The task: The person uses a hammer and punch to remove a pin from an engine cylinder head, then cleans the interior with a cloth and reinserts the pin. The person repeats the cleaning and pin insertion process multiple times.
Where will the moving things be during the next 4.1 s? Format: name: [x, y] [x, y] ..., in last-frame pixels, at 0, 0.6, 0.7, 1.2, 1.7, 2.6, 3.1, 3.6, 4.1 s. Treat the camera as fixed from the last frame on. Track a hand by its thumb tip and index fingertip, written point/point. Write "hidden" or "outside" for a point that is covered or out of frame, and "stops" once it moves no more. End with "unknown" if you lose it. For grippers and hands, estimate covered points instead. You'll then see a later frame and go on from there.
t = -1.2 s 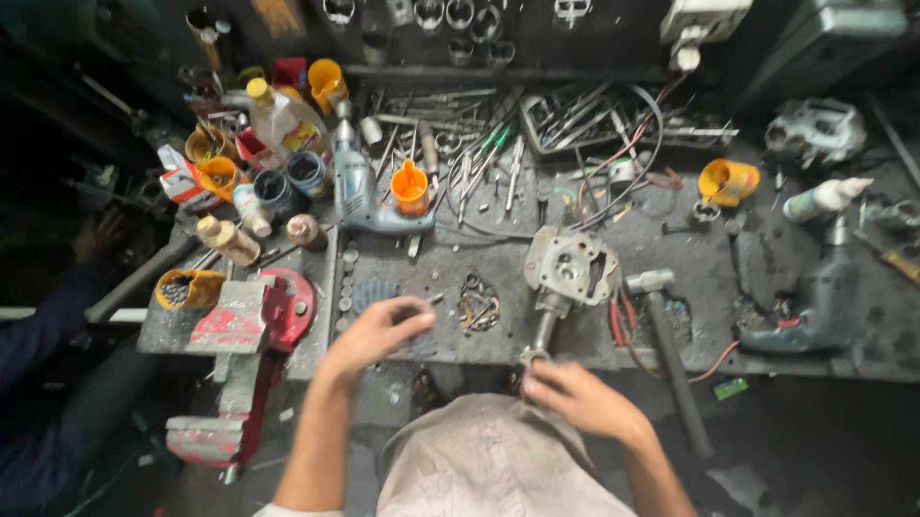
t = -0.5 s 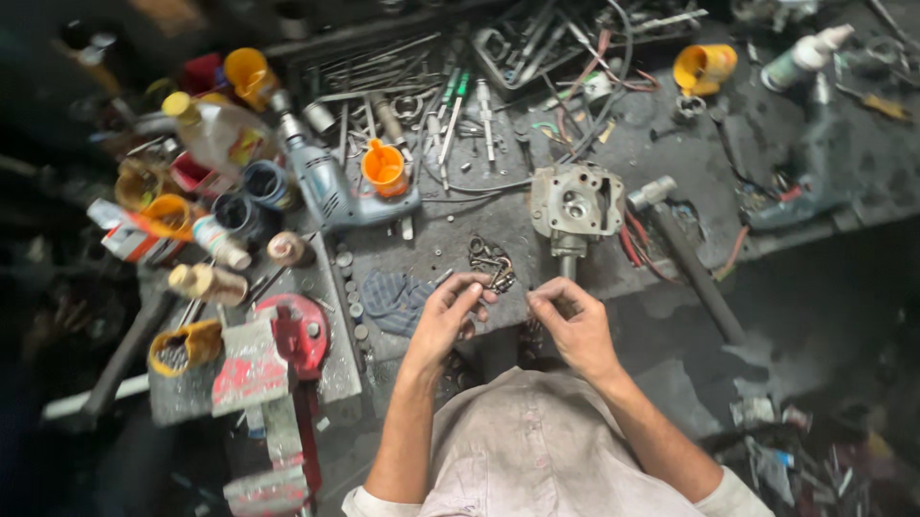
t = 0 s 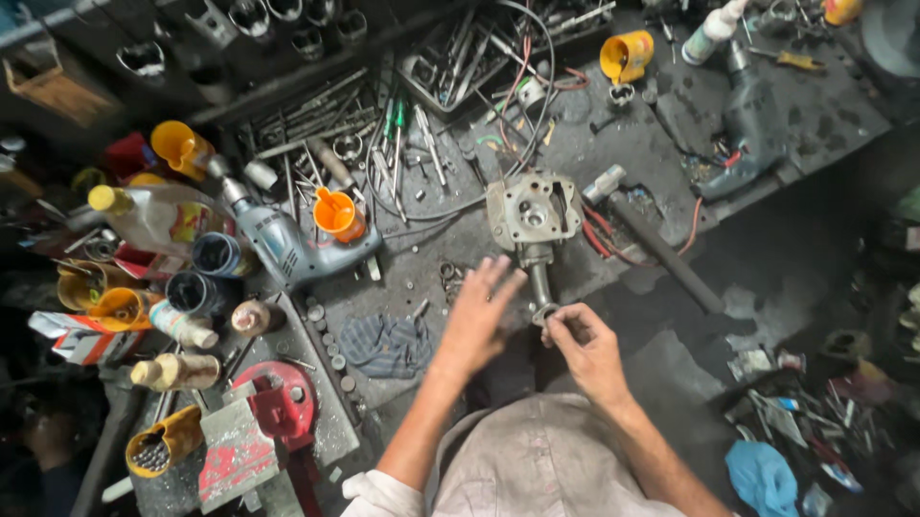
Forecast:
engine cylinder head with attached metal pipe: [533, 213] [518, 217] [520, 215] [547, 276] [535, 271] stops
left hand: [504, 324]/[516, 276] [564, 305]/[552, 293] [574, 297]/[562, 287] [507, 179]/[497, 202] [494, 192]/[496, 201] [517, 247]/[508, 251] [464, 215]/[463, 196] [468, 217]/[467, 201] [472, 214]/[469, 204]
right hand: [551, 323]/[552, 323] [640, 244]/[639, 246] [646, 254]/[645, 256] [644, 244]/[639, 242] [608, 254]/[598, 249] [546, 218]/[545, 211] [551, 223]/[554, 213] [556, 231]/[558, 218] [554, 232]/[559, 219]

